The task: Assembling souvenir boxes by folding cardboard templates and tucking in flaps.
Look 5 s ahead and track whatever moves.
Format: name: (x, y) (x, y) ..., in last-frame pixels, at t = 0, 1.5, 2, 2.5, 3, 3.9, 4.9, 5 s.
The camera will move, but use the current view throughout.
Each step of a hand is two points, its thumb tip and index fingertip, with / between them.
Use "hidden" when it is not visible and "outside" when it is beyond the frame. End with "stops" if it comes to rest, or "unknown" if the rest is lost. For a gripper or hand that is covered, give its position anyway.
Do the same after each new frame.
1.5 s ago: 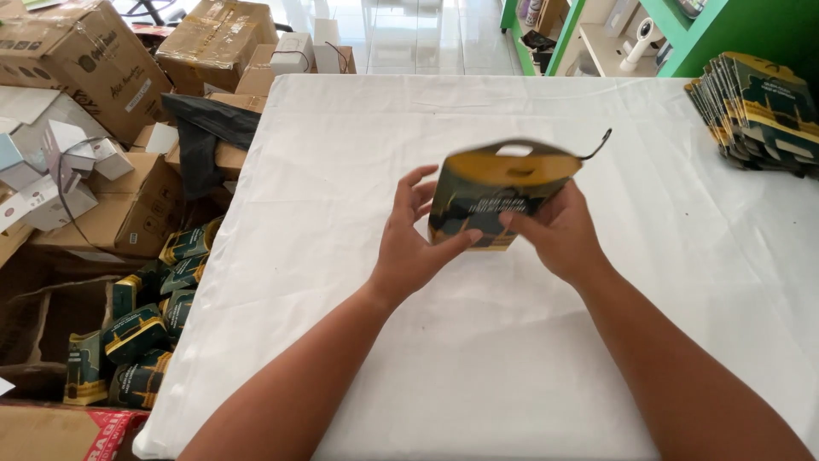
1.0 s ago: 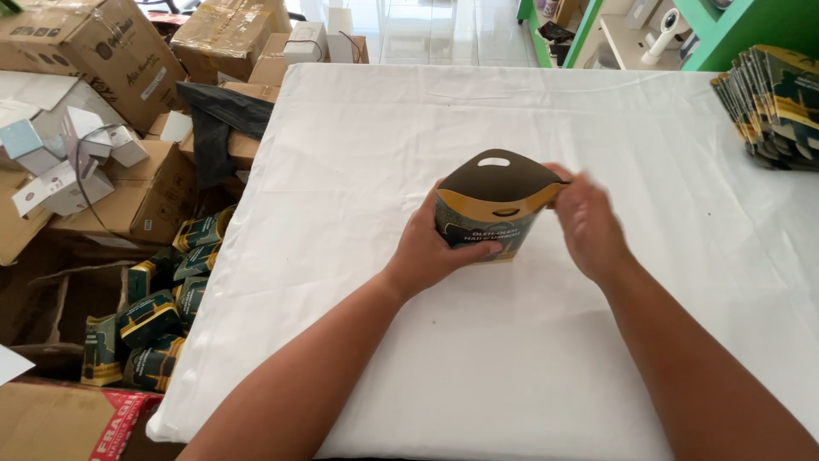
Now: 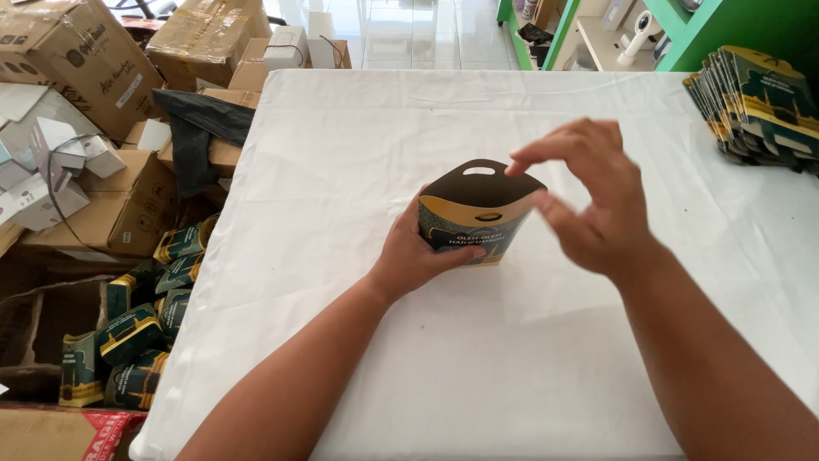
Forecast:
left hand: (480, 252)/(460, 189) (455, 213)/(446, 193) (454, 213)/(442, 192) (459, 208)/(446, 172) (456, 204)/(449, 189) (441, 196)/(440, 189) (454, 202)/(463, 194) (448, 195)/(455, 189)
right hand: (536, 188)/(514, 167) (511, 216)/(508, 186) (517, 219)/(517, 179) (522, 213)/(541, 150) (517, 214)/(514, 202) (520, 205)/(515, 195) (517, 207)/(519, 198) (512, 215)/(524, 199)

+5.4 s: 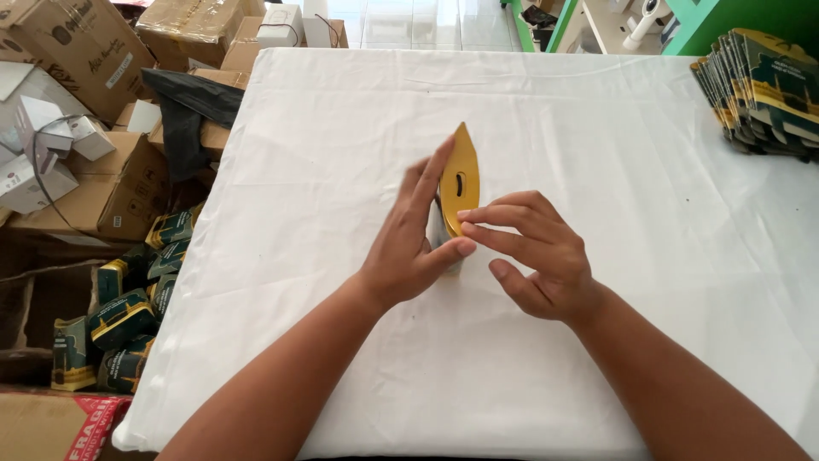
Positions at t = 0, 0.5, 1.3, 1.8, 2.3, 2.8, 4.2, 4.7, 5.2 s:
green and yellow souvenir box: (457, 199) (484, 216) (504, 213) (485, 211) (460, 225) (466, 245) (465, 219) (480, 195) (449, 178)
left hand: (478, 251)/(445, 140) (479, 268)/(484, 159) (446, 229)/(488, 214) (471, 223)/(462, 187) (448, 225)/(436, 188) (442, 204)/(431, 182) (432, 184)/(410, 156) (473, 211)/(450, 167) (430, 173)/(444, 171)
right hand: (494, 257)/(468, 230) (526, 151)/(496, 149) (560, 166)/(546, 155) (513, 191)/(501, 175) (466, 188)/(473, 193) (482, 174)/(464, 138) (501, 215)/(500, 183) (488, 226)/(505, 167) (461, 258)/(454, 224)

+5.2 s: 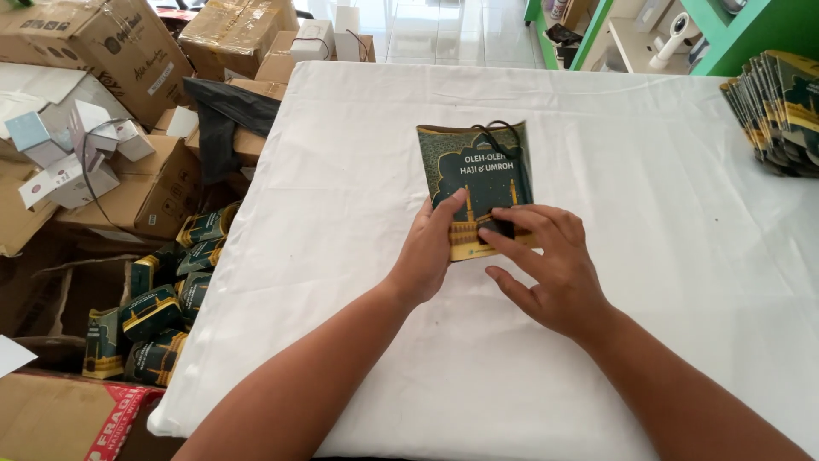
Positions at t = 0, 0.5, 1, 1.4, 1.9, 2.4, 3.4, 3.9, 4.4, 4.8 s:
green and yellow souvenir box: (479, 190) (491, 194) (310, 123) (119, 250) (165, 325) hidden hidden hidden hidden hidden
green and yellow souvenir box: (799, 106) (799, 106) hidden hidden hidden hidden outside outside (501, 176) (493, 205)
left hand: (462, 184)/(474, 183) (469, 203)/(472, 191) (281, 156)/(284, 146) (96, 267)/(89, 272) (132, 221)/(128, 208) (503, 224)/(505, 197) (491, 238)/(494, 229) (495, 234)/(497, 222) (437, 169)/(438, 152) (438, 185)/(456, 182)
right hand: (489, 268)/(483, 235) (494, 263)/(483, 244) (511, 263)/(523, 223) (507, 255)/(505, 225) (502, 256)/(498, 238) (532, 231)/(539, 234) (791, 126)/(810, 131) outside (538, 181)/(525, 177) (518, 211)/(547, 153)

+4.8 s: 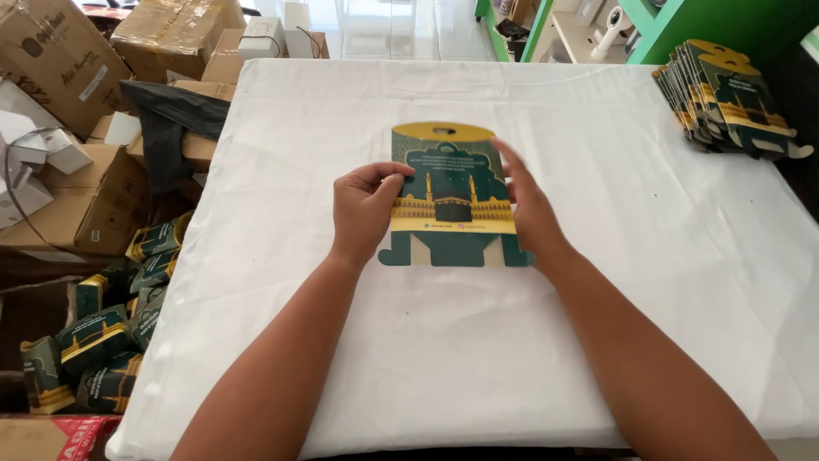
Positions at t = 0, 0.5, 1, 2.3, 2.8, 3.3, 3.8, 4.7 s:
green and yellow souvenir box: (450, 196) (466, 183) (471, 175) (470, 184) (462, 182) (462, 187) (470, 196) (478, 195)
left hand: (398, 180)/(415, 176) (421, 180)/(427, 177) (427, 183)/(434, 178) (474, 230)/(428, 143) (468, 218)/(431, 158) (468, 213)/(411, 148) (462, 196)/(462, 186) (449, 181)/(451, 178)
right hand: (477, 201)/(499, 144) (499, 187)/(502, 181) (498, 188)/(499, 167) (457, 256)/(484, 161) (498, 201)/(577, 151) (485, 198)/(480, 162) (493, 192)/(472, 178) (513, 185)/(523, 181)

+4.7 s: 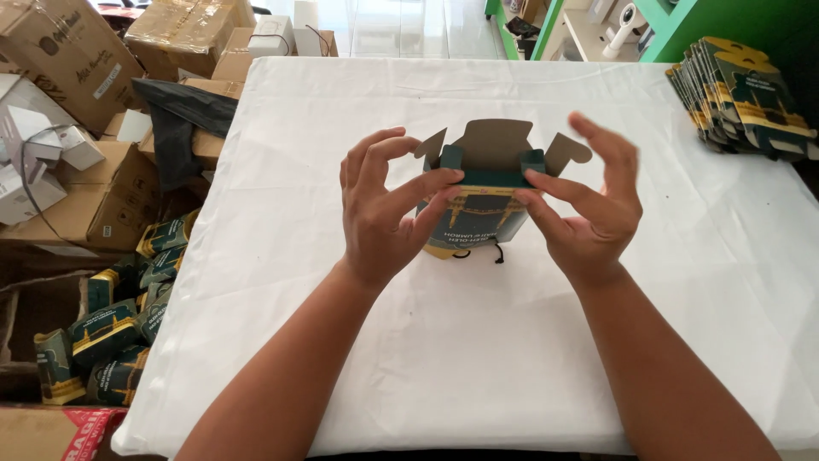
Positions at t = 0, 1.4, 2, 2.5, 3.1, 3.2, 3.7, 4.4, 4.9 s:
green and yellow souvenir box: (481, 195) (500, 196) (495, 195) (489, 198) (487, 196) (487, 195) (467, 184) (482, 146) (470, 139)
left hand: (452, 180)/(454, 176) (500, 220)/(507, 196) (496, 217)/(492, 183) (480, 205)/(489, 197) (484, 221)/(485, 211) (486, 222)/(485, 210) (455, 177)/(433, 133) (462, 178)/(443, 139) (465, 204)/(464, 154)
right hand: (518, 184)/(528, 180) (510, 211)/(515, 190) (515, 194)/(543, 183) (512, 200)/(505, 189) (499, 221)/(501, 205) (498, 221)/(503, 206) (491, 195)/(511, 167) (510, 147)/(500, 134) (462, 177)/(462, 167)

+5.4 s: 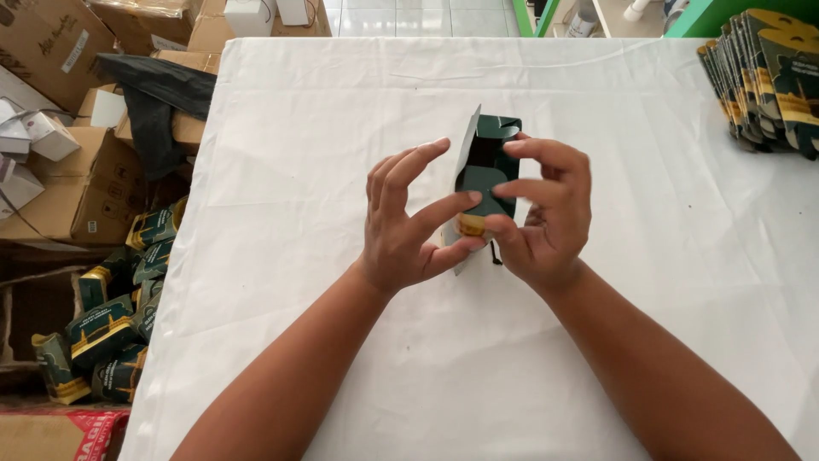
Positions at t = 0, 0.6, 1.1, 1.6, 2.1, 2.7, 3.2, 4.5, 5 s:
green and yellow souvenir box: (484, 183) (475, 173) (474, 159) (477, 157) (481, 177) (484, 178) (486, 179) (476, 174) (485, 175)
left hand: (485, 242)/(479, 198) (486, 231)/(478, 209) (469, 208)/(439, 165) (437, 190)/(433, 180) (452, 206)/(454, 176) (457, 211)/(449, 191) (470, 218)/(457, 194) (453, 197)/(481, 173) (486, 198)/(488, 180)
right hand: (485, 220)/(510, 189) (490, 218)/(495, 205) (474, 240)/(504, 210) (477, 187)/(487, 160) (469, 190)/(473, 180) (479, 179)/(482, 177) (484, 184)/(494, 189) (520, 184)/(496, 154) (506, 177)/(493, 154)

